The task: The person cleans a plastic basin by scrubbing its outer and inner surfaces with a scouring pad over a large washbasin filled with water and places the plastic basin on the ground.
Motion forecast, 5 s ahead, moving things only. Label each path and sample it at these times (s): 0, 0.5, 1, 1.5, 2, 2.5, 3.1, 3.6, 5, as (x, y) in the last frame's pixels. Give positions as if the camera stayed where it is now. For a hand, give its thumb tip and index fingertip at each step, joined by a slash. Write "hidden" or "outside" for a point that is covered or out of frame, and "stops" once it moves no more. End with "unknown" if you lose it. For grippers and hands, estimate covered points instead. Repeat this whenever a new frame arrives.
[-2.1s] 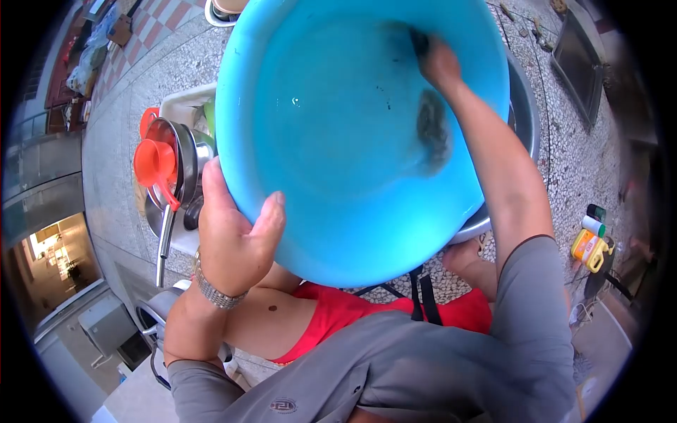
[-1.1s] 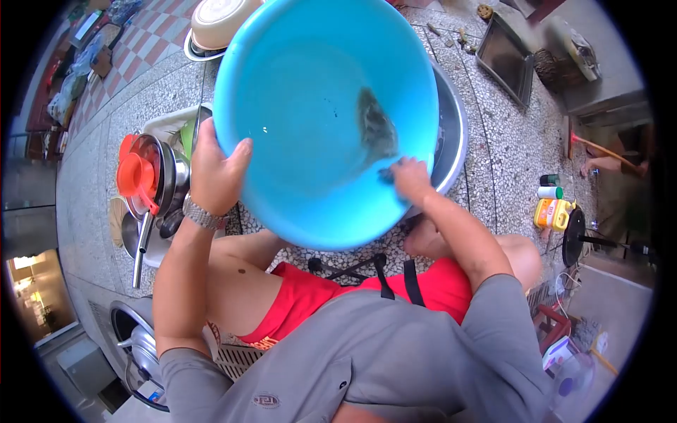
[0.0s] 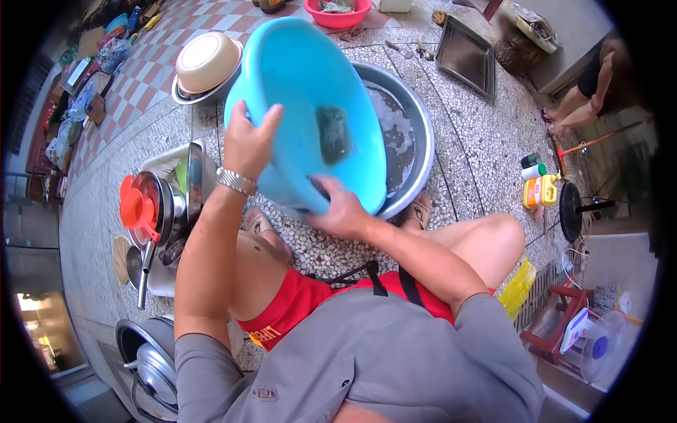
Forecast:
blue plastic basin: (305, 122) (313, 121) (305, 118) (307, 116) (315, 119) (317, 120) (315, 117) (308, 100) (265, 148)
dark scouring pad: (320, 188) (333, 205) (369, 168) (342, 194) (336, 205) (341, 205) (340, 204) hidden hidden
left hand: (278, 108)/(260, 109) (306, 136)/(288, 132) (270, 115)/(263, 104) (262, 106)/(257, 101) (269, 89)/(258, 88) (262, 101)/(246, 97) (267, 104)/(257, 103) (291, 122)/(281, 104) (171, 122)/(174, 122)
right hand: (310, 216)/(314, 173) (339, 236)/(336, 193) (375, 174)/(372, 168) (352, 202)/(348, 191) (331, 234)/(339, 200) (334, 228)/(341, 199) (330, 229)/(339, 200) (292, 166)/(292, 159) (371, 178)/(370, 156)

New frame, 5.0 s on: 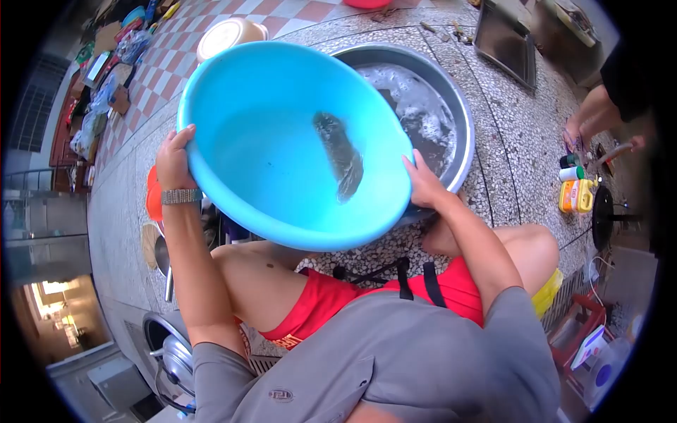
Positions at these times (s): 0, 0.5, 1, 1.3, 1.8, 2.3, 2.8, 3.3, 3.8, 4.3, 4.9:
blue plastic basin: (293, 147) (337, 152) (416, 115) (444, 93) (387, 105) (393, 96) (426, 76) (473, 53) (595, 191) (561, 315) (564, 285)
left hand: (187, 126)/(191, 123) (213, 150)/(221, 151) (346, 209)/(345, 215) (369, 215)/(364, 208) (342, 243)/(349, 222) (324, 255)/(326, 236) (325, 239)/(330, 221) (326, 221)/(325, 196) (343, 214)/(343, 189) (347, 200)/(345, 183) (344, 197)/(341, 177)
right hand: (407, 177)/(407, 152) (454, 101)/(446, 105) outside outside (291, 38)/(278, 41) (288, 33)/(286, 33) outside outside unknown

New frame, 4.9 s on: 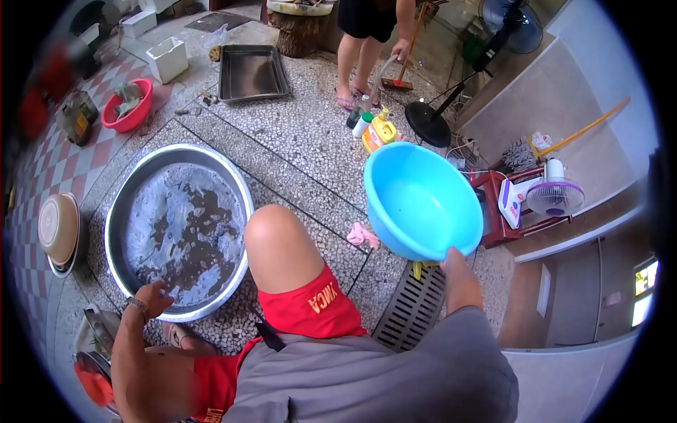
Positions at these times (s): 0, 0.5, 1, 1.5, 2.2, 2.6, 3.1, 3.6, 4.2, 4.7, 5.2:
blue plastic basin: (423, 202) (413, 205) (411, 206) (410, 198) (401, 154) stops
left hand: (171, 301)/(164, 288) (171, 306)/(163, 291) (170, 309)/(162, 294) (172, 311)/(164, 296) (172, 309)/(165, 295) (171, 315)/(163, 300) (175, 320)/(167, 301) (176, 321)/(168, 306) stops
right hand: (449, 247)/(451, 245) (421, 254)/(416, 261) (406, 256)/(400, 267) (372, 264)/(374, 269) (361, 185)/(364, 168) (323, 163)/(325, 149) (317, 251)/(315, 241) (316, 265)/(315, 257) (317, 271)/(317, 264) (319, 273)/(319, 268) (320, 277)/(321, 273)

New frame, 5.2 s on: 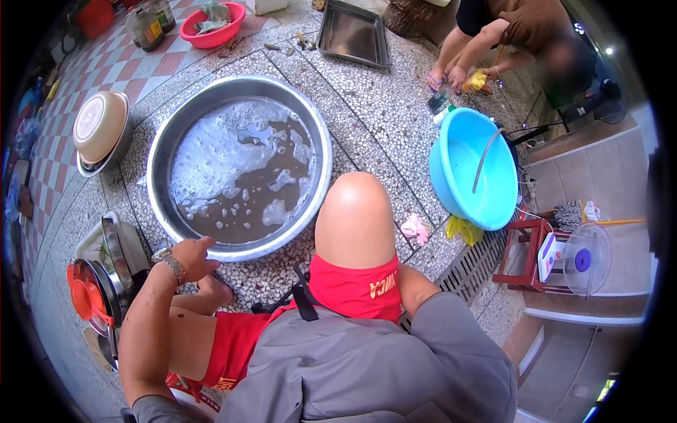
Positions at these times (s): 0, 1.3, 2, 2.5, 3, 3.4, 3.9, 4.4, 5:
blue plastic basin: (474, 169) (474, 169) (474, 169) (474, 169) (474, 169) (475, 170) (490, 177) stops
left hand: (215, 265)/(211, 246) (214, 266)/(210, 244) (225, 253)/(220, 234) (243, 227)/(243, 208) (225, 231)/(223, 212) (220, 224)/(219, 201) (240, 243)/(235, 222) (248, 240)/(244, 218) (264, 274)/(259, 255)
right hand: (367, 258)/(368, 254) (366, 268)/(367, 268) (374, 268)/(375, 269) (365, 279)/(369, 281) (420, 201)/(428, 186) (446, 168)/(449, 172) (468, 178)/(470, 185) (450, 192)/(452, 186) (382, 234)/(382, 234)

